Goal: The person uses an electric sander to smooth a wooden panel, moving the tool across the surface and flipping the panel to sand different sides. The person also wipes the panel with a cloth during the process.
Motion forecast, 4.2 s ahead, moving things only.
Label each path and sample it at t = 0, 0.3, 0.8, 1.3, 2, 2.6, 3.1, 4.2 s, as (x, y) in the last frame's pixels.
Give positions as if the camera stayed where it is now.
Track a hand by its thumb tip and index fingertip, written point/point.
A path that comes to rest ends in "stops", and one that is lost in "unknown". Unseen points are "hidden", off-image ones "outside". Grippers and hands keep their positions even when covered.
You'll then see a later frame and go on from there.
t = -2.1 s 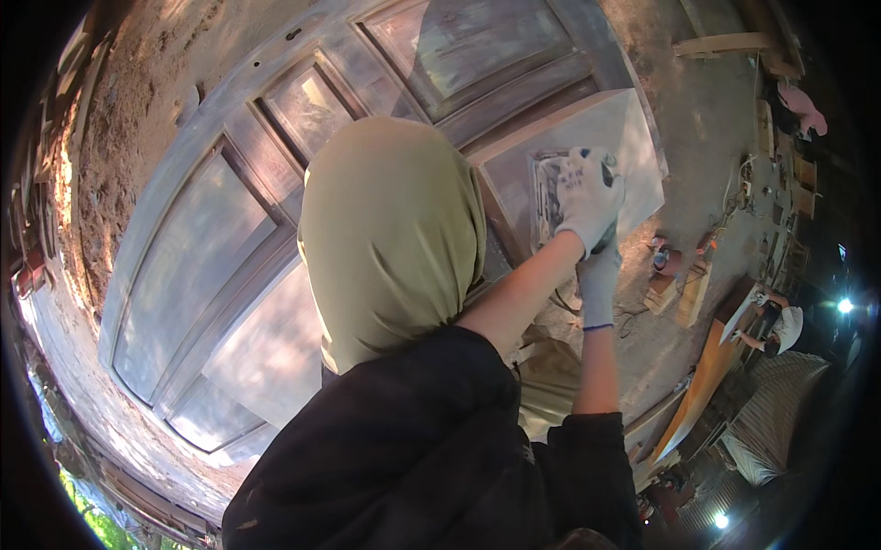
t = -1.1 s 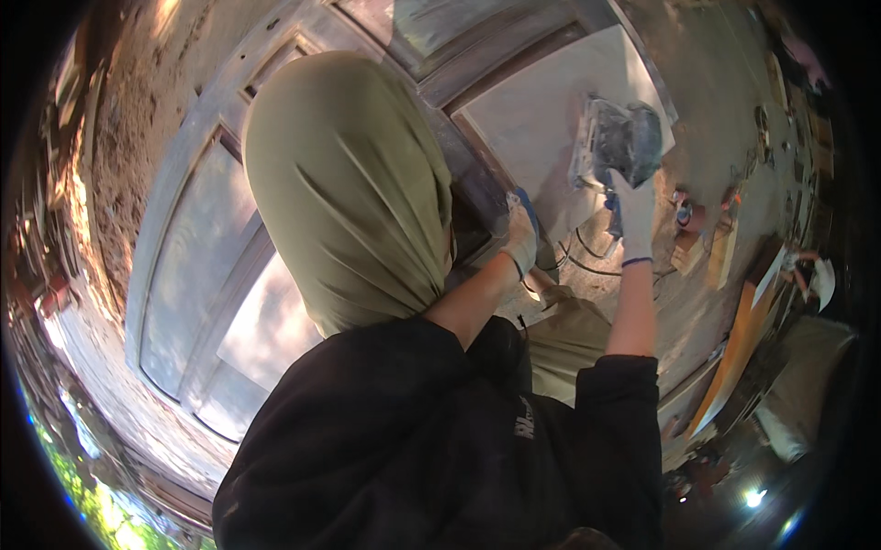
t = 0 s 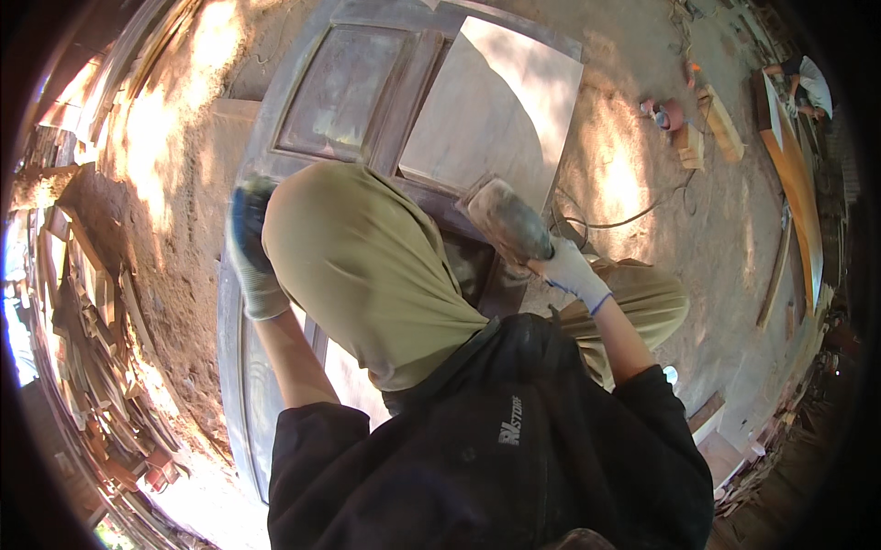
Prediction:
gray electric sander: (507, 223) (502, 283) (486, 295) (477, 264) stops
left hand: (230, 198)/(253, 180) (315, 181)/(332, 178) (354, 177)/(365, 181) (366, 158)/(375, 166) (396, 155)/(405, 156) (384, 158)/(398, 164) (379, 157)/(391, 161) (411, 159)/(413, 160)
right hand: (527, 264)/(532, 255) (531, 313)/(531, 297) (523, 315)/(517, 294) (563, 217)/(540, 227) (535, 229)/(525, 225) (547, 213)/(537, 210) (540, 191)/(543, 198) (545, 221)/(533, 230)

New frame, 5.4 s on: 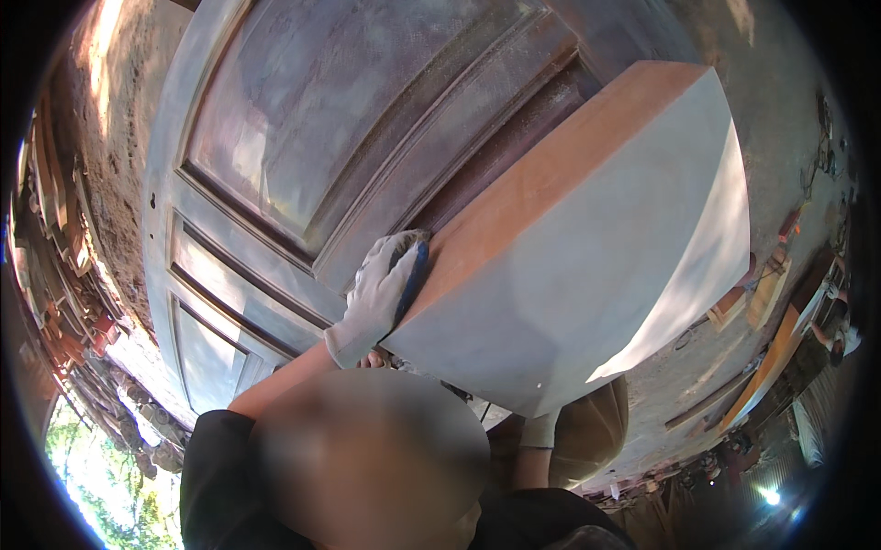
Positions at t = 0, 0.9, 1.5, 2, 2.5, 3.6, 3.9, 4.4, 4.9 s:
thick wooden panel: (585, 245) (567, 220) (569, 217) (594, 195) (579, 189) (567, 189) (588, 222) (688, 282) (817, 323)
left hand: (421, 272)/(425, 241) (393, 221)/(426, 231) (376, 210)/(409, 218) (359, 78)/(384, 80) (441, 76)/(448, 91) (407, 125)/(423, 144) (389, 202)/(411, 221) (436, 291)/(468, 310) unknown
right hand: (559, 371)/(544, 353) (540, 373)/(524, 350) (538, 388)/(527, 363) (534, 347)/(510, 322) (518, 305)/(507, 280) (558, 336)/(538, 298) (588, 362)/(569, 331) (704, 391)/(680, 369) (787, 370)/(757, 361)

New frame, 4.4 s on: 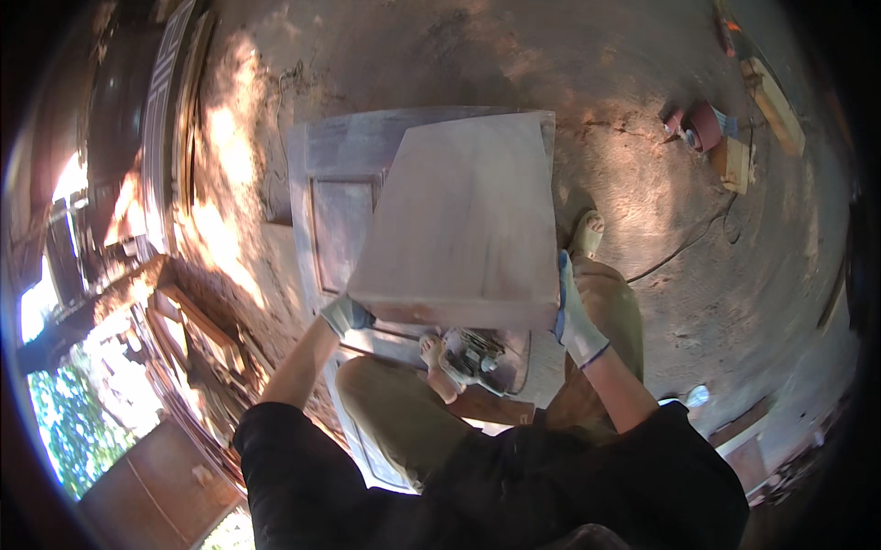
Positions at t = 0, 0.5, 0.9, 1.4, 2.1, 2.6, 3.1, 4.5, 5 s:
gray electric sander: (472, 357) (472, 357) (472, 357) (472, 357) (472, 357) (472, 357) (472, 357) (461, 344) (492, 347)
thick wooden panel: (461, 220) (443, 191) (429, 152) (435, 132) (442, 100) (459, 128) (494, 143) (430, 140) (430, 144)
left hand: (371, 274)/(393, 279) (329, 163)/(348, 169) (324, 93)/(330, 104) (316, 83)/(326, 105) (347, 88)/(317, 94) (343, 112)/(319, 125) (358, 154)/(363, 197) (468, 329)/(444, 346) (507, 358)/(498, 360)
right hand: (562, 255)/(534, 254) (569, 188)/(527, 212) (546, 143)/(547, 107) (530, 66)/(528, 64) (519, 66)/(508, 70) (522, 106)/(519, 104) (533, 82)/(542, 121) (372, 133)/(320, 150) (368, 136)/(333, 152)

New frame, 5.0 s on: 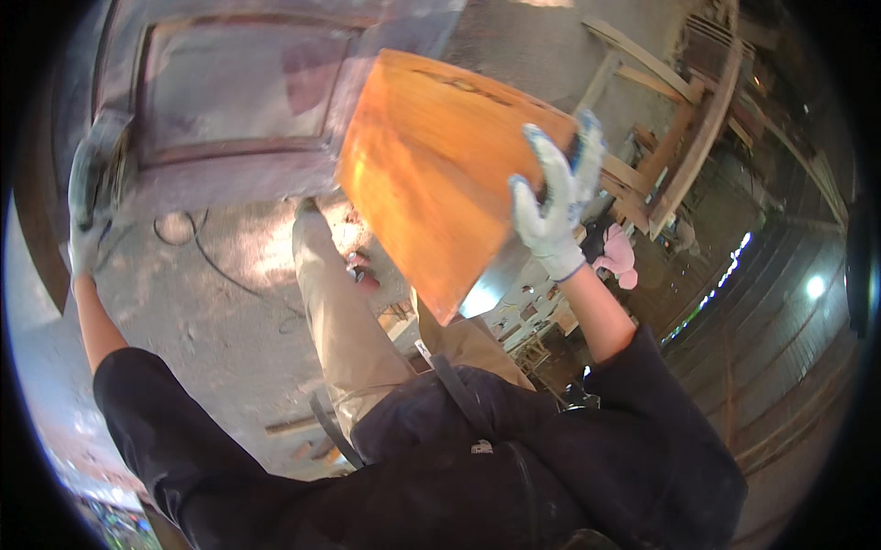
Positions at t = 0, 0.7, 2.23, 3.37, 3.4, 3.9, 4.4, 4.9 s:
gray electric sander: (107, 168) (377, 368) (562, 285) (576, 325) (586, 314) (561, 326) (580, 307) (512, 388)
left hand: (108, 206)/(98, 190) (391, 418)/(371, 411) (545, 271)/(536, 241) (523, 284)/(512, 268) (536, 270)/(526, 254) (527, 281)/(514, 266) (549, 244)/(541, 232) (464, 336)/(447, 322)
right hand: (516, 181)/(529, 133) (516, 285)/(525, 218) (590, 251)/(571, 251) (583, 292)/(559, 308) (594, 276)/(572, 290) (576, 271)/(549, 291) (591, 242)/(575, 258) (515, 329)/(479, 358)

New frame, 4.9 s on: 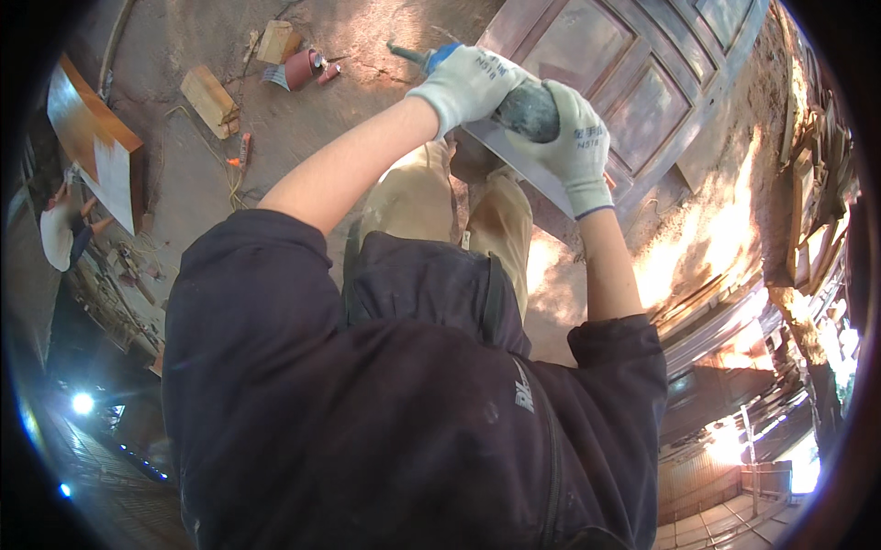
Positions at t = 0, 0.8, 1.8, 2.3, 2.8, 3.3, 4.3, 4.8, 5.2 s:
gray electric sander: (515, 104) (544, 147) (489, 110) (575, 234) (498, 106) (610, 166) (609, 139) (568, 106) (615, 161)
left hand: (508, 89)/(521, 82) (535, 129)/(548, 124) (482, 102)/(501, 88) (569, 222)/(573, 214) (492, 103)/(498, 96) (475, 118)/(438, 112) (488, 115)/(445, 114) (480, 114)/(441, 112) (475, 121)/(446, 112)
right hand: (517, 131)/(546, 89) (538, 175)/(573, 135) (487, 141)/(521, 100) (564, 259)/(600, 233) (499, 144)/(530, 93) (621, 186)/(639, 150) (630, 125)/(635, 98) (588, 81)/(595, 59) (635, 164)/(644, 136)

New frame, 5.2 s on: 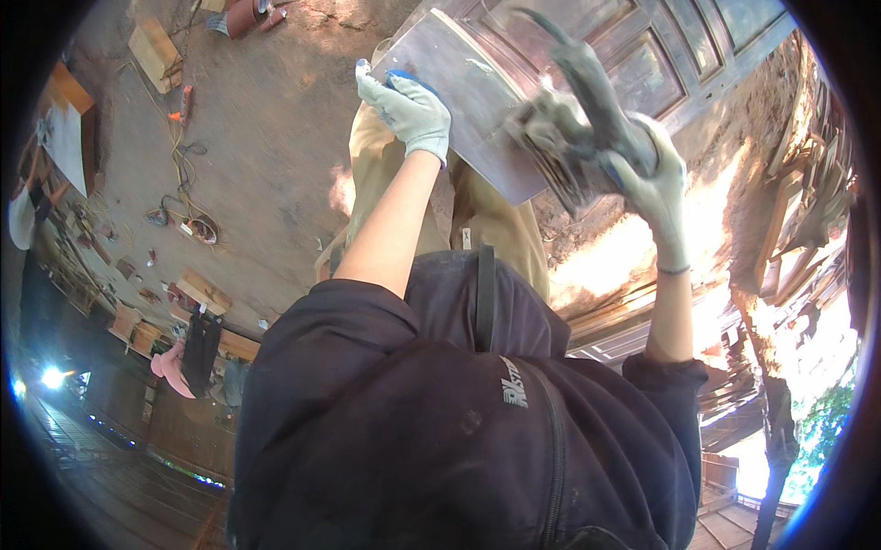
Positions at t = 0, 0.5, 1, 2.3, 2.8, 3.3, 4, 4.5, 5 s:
gray electric sander: (581, 140) (416, 73) (456, 173) (515, 142) (435, 87) (536, 161) (480, 117) (488, 126) (508, 144)
thick wooden panel: (461, 110) (473, 93) stops
left hand: (395, 74)/(360, 63) (274, 93)/(260, 75) (454, 169)/(456, 165) (493, 129)/(515, 106) (361, 78)/(385, 51) (506, 147)/(523, 125) (417, 90)/(439, 60) (428, 104)/(439, 74) (451, 134)/(479, 102)
right hand: (609, 150)/(628, 114) (432, 114)/(453, 51) (446, 210)/(476, 167) (511, 166)/(563, 150) (393, 107)/(416, 94) (530, 185)/(567, 185) (456, 137)/(488, 119) (460, 156)/(504, 136) (475, 169)/(509, 151)

